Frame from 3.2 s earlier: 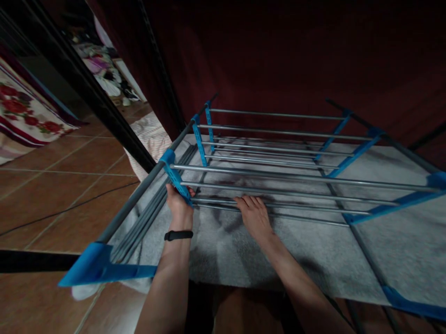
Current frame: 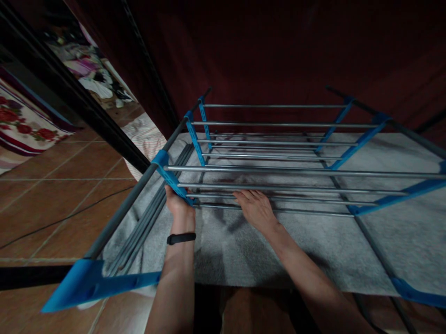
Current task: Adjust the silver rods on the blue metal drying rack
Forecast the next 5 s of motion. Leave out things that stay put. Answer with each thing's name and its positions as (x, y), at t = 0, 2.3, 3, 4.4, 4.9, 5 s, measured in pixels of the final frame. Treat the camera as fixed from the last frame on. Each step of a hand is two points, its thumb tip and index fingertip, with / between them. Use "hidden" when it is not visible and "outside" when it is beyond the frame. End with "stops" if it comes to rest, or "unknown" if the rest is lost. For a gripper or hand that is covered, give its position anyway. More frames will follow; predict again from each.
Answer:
left hand: (166, 185)/(179, 189) (168, 185)/(179, 188) (169, 184)/(177, 189) (206, 196)/(207, 191) (274, 228)/(274, 232) (274, 224)/(274, 228)
right hand: (237, 201)/(232, 197) (235, 202)/(235, 201) (235, 202)/(234, 202) (192, 305)/(187, 301) (209, 328)/(208, 324) (207, 328)/(209, 320)

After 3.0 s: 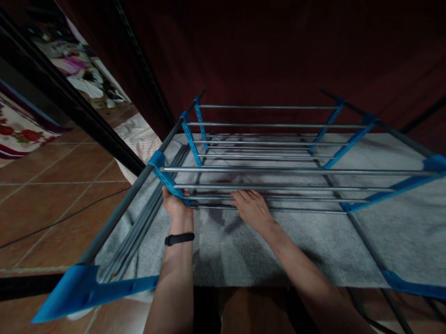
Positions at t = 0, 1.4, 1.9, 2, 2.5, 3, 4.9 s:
blue and silver drying rack: (263, 167) (267, 165) (267, 165) (267, 165) (267, 165) (267, 165) (272, 161)
left hand: (165, 186)/(173, 191) (203, 197)/(204, 192) (271, 227)/(271, 231) (271, 223)/(271, 227) (271, 216)/(272, 222) (273, 209)/(276, 213) (265, 208)/(271, 202)
right hand: (232, 202)/(231, 202) (190, 309)/(185, 304) (209, 330)/(207, 327) (207, 331)/(209, 322) (219, 306)/(212, 305) (217, 322)/(204, 321) unknown

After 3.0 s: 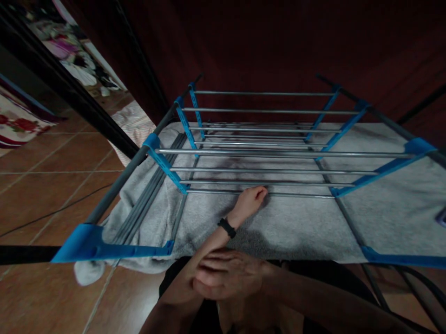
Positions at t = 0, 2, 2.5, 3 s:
blue and silver drying rack: (259, 153) (264, 148) (267, 149) (268, 147)
left hand: (264, 194)/(267, 198) (258, 194)/(264, 189) stops

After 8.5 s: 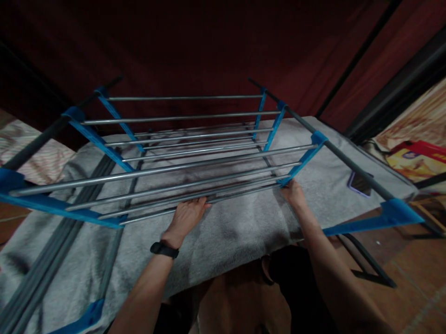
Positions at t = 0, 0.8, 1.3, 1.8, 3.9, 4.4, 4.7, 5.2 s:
left hand: (209, 205)/(204, 205) (210, 204)/(205, 205) (210, 206)/(206, 207) (207, 210)/(206, 208) (124, 228)/(129, 222) unknown

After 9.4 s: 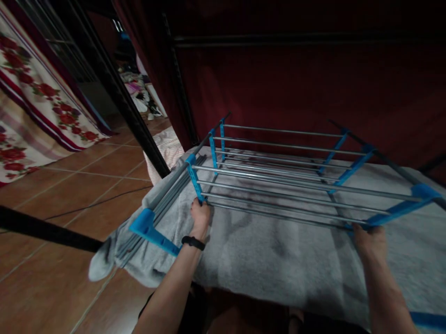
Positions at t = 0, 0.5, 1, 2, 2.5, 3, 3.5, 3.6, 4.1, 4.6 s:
loose silver rod: hidden hidden hidden hidden (246, 205) (274, 246) (274, 233) (268, 234) (274, 239) (275, 244)
left hand: (204, 203)/(204, 200) (209, 209)/(202, 199) (173, 274)/(179, 264) unknown

